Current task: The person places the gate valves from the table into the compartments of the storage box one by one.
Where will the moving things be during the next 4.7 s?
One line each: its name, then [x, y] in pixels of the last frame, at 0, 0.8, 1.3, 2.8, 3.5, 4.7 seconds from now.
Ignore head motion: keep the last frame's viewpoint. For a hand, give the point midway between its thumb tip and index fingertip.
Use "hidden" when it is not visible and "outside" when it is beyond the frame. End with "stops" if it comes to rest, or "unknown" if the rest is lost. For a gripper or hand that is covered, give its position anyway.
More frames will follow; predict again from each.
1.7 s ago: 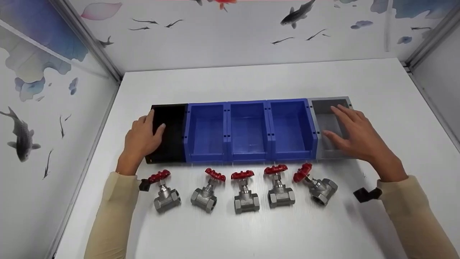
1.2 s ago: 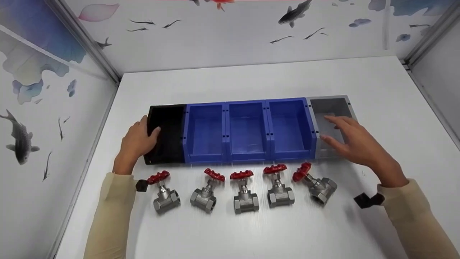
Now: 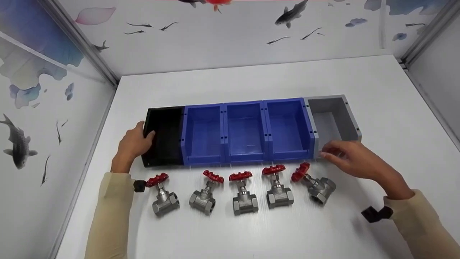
right hand: [323, 156] [315, 168] [313, 172] [308, 181] [307, 182] [311, 175]

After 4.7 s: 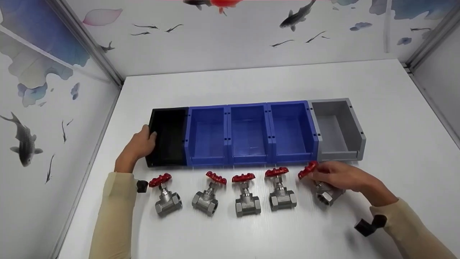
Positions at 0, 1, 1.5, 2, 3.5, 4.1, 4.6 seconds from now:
steel gate valve with red handwheel: [321, 185] [327, 175] [331, 167] [332, 160] [337, 138] [335, 135] [334, 134]
right hand: [314, 178] [319, 168] [323, 160] [324, 152] [334, 132] [332, 128] [331, 126]

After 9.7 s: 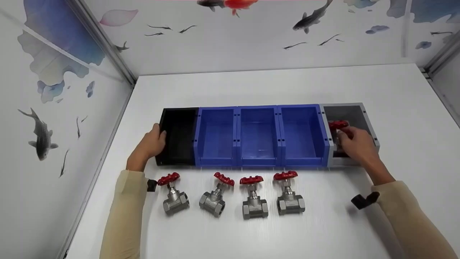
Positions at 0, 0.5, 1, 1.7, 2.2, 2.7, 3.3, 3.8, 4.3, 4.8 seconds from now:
right hand: [341, 131] [342, 133] [343, 135] [336, 141] [329, 150] [319, 157] [307, 169] [302, 176] [298, 184] [291, 184]

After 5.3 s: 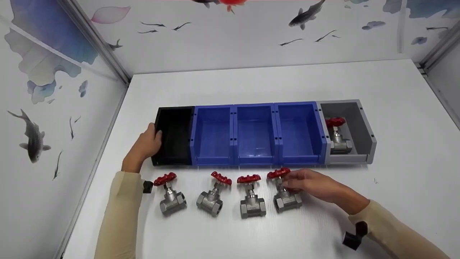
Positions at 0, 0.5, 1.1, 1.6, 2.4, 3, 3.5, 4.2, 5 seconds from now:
steel gate valve with red handwheel: [284, 191] [284, 191] [287, 191] [288, 191] [291, 188] [292, 185] [291, 179] [296, 170] [300, 159]
right hand: [285, 185] [283, 186] [286, 186] [287, 186] [287, 185] [289, 182] [288, 177] [292, 168] [296, 155]

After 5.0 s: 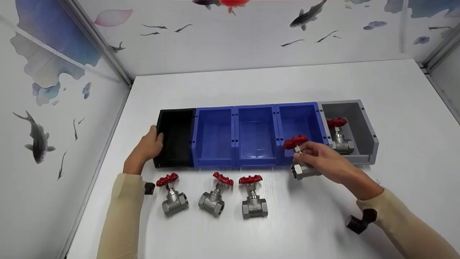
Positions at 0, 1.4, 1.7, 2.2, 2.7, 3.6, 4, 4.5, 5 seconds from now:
steel gate valve with red handwheel: [302, 160] [300, 143] [301, 141] [299, 139] stops
right hand: [297, 156] [296, 140] [297, 136] [295, 134] stops

